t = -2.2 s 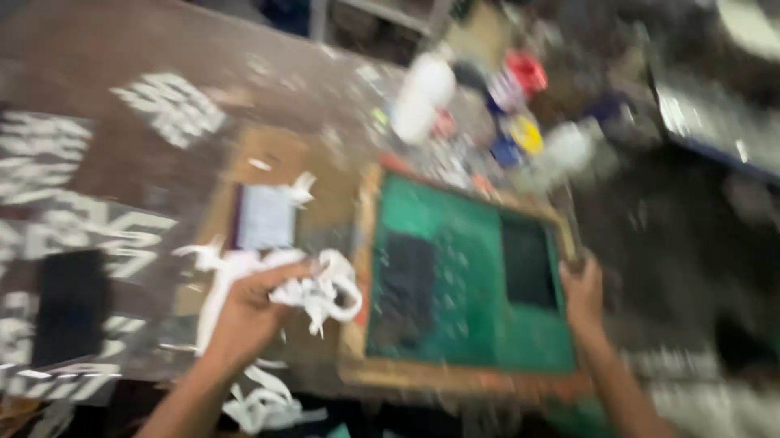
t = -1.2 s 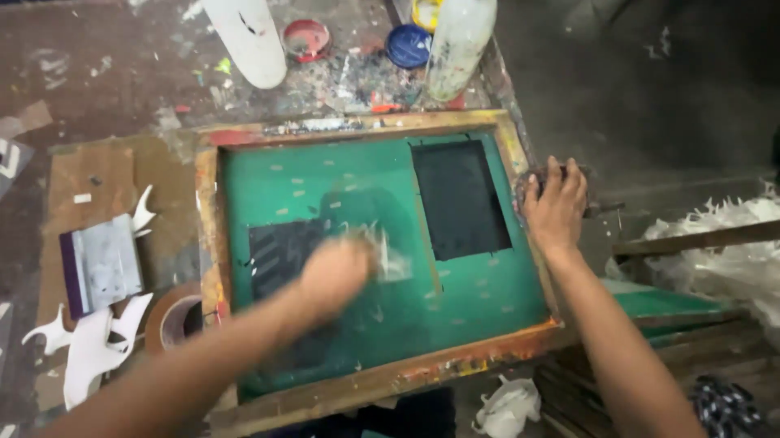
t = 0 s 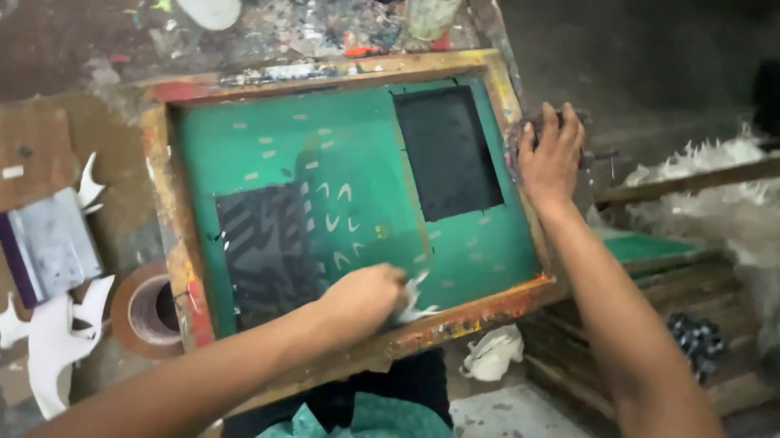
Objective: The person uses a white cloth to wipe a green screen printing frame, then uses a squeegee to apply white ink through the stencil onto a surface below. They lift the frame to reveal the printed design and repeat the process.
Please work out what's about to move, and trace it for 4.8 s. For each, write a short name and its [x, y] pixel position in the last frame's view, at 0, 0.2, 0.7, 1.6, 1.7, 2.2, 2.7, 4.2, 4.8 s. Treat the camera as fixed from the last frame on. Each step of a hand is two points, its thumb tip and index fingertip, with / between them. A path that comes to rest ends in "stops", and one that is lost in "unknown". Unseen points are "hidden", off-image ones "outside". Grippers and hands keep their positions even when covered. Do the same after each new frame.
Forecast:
small crumpled white rag: [412, 301] [392, 314] [403, 308] [279, 297] [279, 297] [269, 281] [353, 215] [364, 258] [331, 266]
left hand: [393, 330]/[394, 312] [375, 329]/[374, 323] [384, 317]/[378, 317] [266, 301]/[277, 258] [262, 309]/[268, 240] [265, 269]/[259, 249] [348, 245]/[355, 226] [364, 267]/[363, 258] [317, 274]/[322, 249]

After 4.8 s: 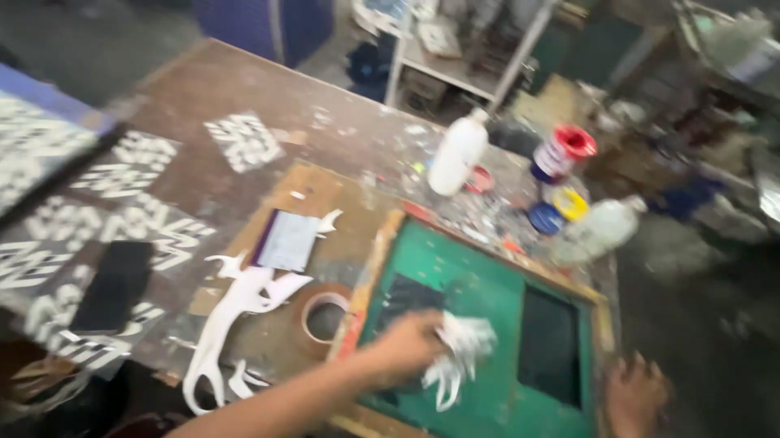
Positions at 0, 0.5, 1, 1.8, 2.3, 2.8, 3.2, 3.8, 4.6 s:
green screen printing frame with wooden border: [481, 341] [481, 341] [519, 322] outside outside outside outside outside outside
small crumpled white rag: [459, 350] [344, 282] [274, 223] outside outside outside outside [759, 297] outside
left hand: [449, 350]/[458, 335] [331, 285]/[325, 269] [266, 242]/[275, 223] outside outside outside [778, 357]/outside [740, 325]/[779, 305] outside
right hand: [617, 350]/[634, 343] [411, 373]/[407, 354] outside outside outside outside outside outside outside

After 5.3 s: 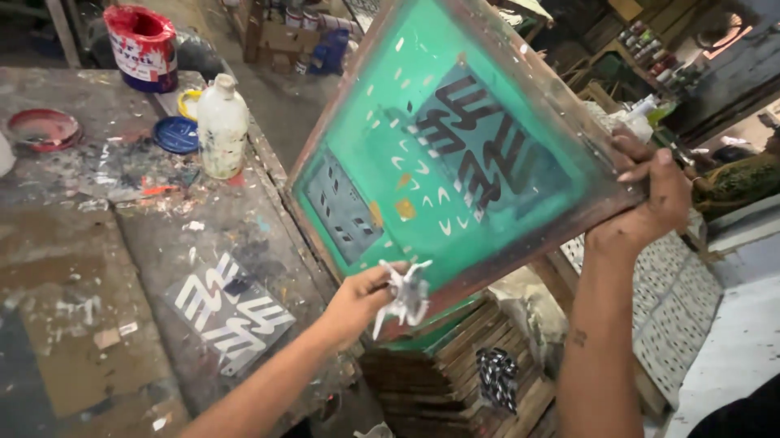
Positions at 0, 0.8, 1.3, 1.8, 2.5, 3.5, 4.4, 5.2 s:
green screen printing frame with wooden border: [439, 164] [438, 168] [435, 163] [420, 148] [407, 145] [390, 139] [408, 150] [389, 181]
small crumpled white rag: [405, 294] [452, 263] [458, 238] [468, 247] [380, 107] [406, 149] [459, 263] [407, 151]
left hand: [391, 293]/[406, 271] [436, 270]/[451, 250] [455, 256]/[463, 234] [455, 252]/[465, 239] [385, 132]/[388, 113] [401, 172]/[407, 156] [442, 264]/[454, 248] [404, 168]/[407, 145]
right hand: [671, 158]/[634, 177] [661, 146]/[624, 168] [665, 158]/[630, 177] [679, 162]/[638, 186] [657, 173]/[634, 179] [672, 169]/[632, 190] [664, 183]/[650, 190] unknown

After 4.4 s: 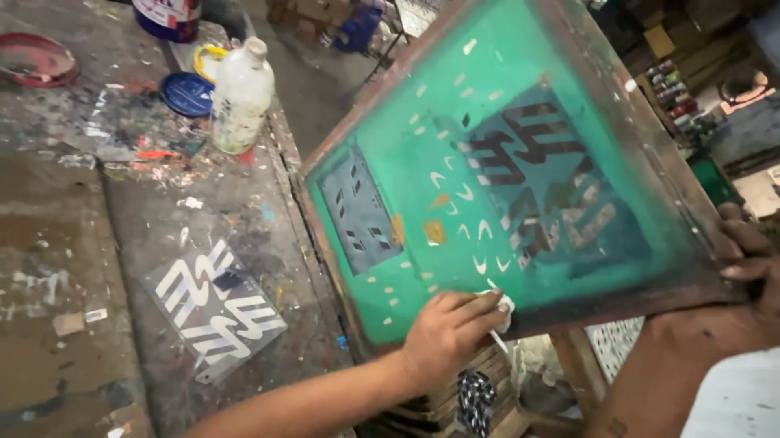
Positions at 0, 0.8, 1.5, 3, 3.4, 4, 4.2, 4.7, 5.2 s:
green screen printing frame with wooden border: [487, 189] [480, 190] [472, 192] [175, 314] stops
small crumpled white rag: [500, 311] [461, 171] [372, 354] outside outside outside outside outside [163, 277]
left hand: [479, 308]/[498, 294] [451, 189]/[462, 166] [359, 359]/[369, 336] outside outside outside outside outside [164, 309]/[162, 287]

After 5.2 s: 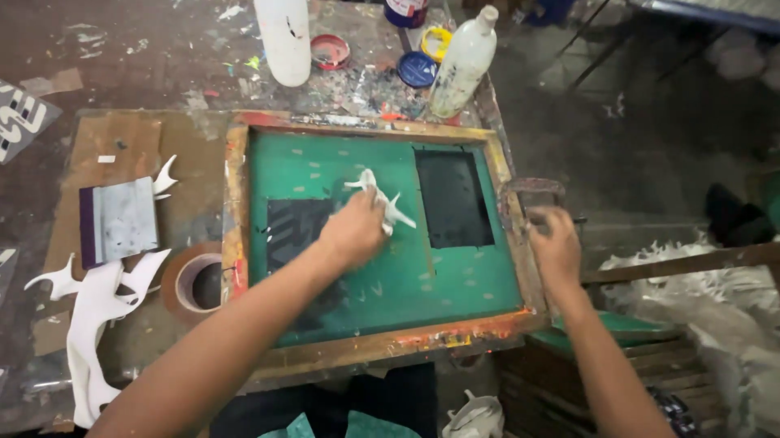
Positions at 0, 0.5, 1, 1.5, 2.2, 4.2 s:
small crumpled white rag: [381, 202] [378, 192] [385, 192] [390, 231] [416, 288] hidden
long white fabric scrap: [97, 304] [97, 304] [97, 304] [97, 304] [97, 304] [108, 327]
left hand: [380, 226]/[380, 210] [373, 216]/[372, 215] [375, 210]/[373, 213] [381, 253]/[378, 252] [393, 291]/[396, 287] [89, 409]/[39, 383]
right hand: [529, 229]/[535, 213] [513, 195]/[530, 174] [516, 196]/[531, 178] [517, 196]/[532, 178] [516, 200]/[531, 181] [415, 247]/[422, 219]

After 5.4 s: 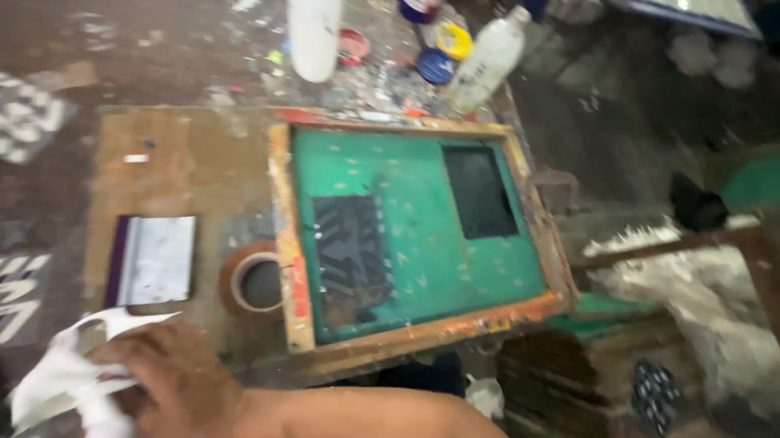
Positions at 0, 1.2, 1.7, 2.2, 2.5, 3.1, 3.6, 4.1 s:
long white fabric scrap: [71, 377] [171, 383] outside [216, 398] [224, 327] [231, 340] [221, 343] [212, 350]
left hand: [46, 388]/[57, 362] outside outside outside outside outside outside outside
right hand: [118, 383]/[110, 340] [116, 379]/[132, 360] outside [223, 381]/[216, 365] [207, 356]/[177, 332] [222, 365]/[187, 335] [221, 385]/[180, 346] [200, 406]/[170, 372]

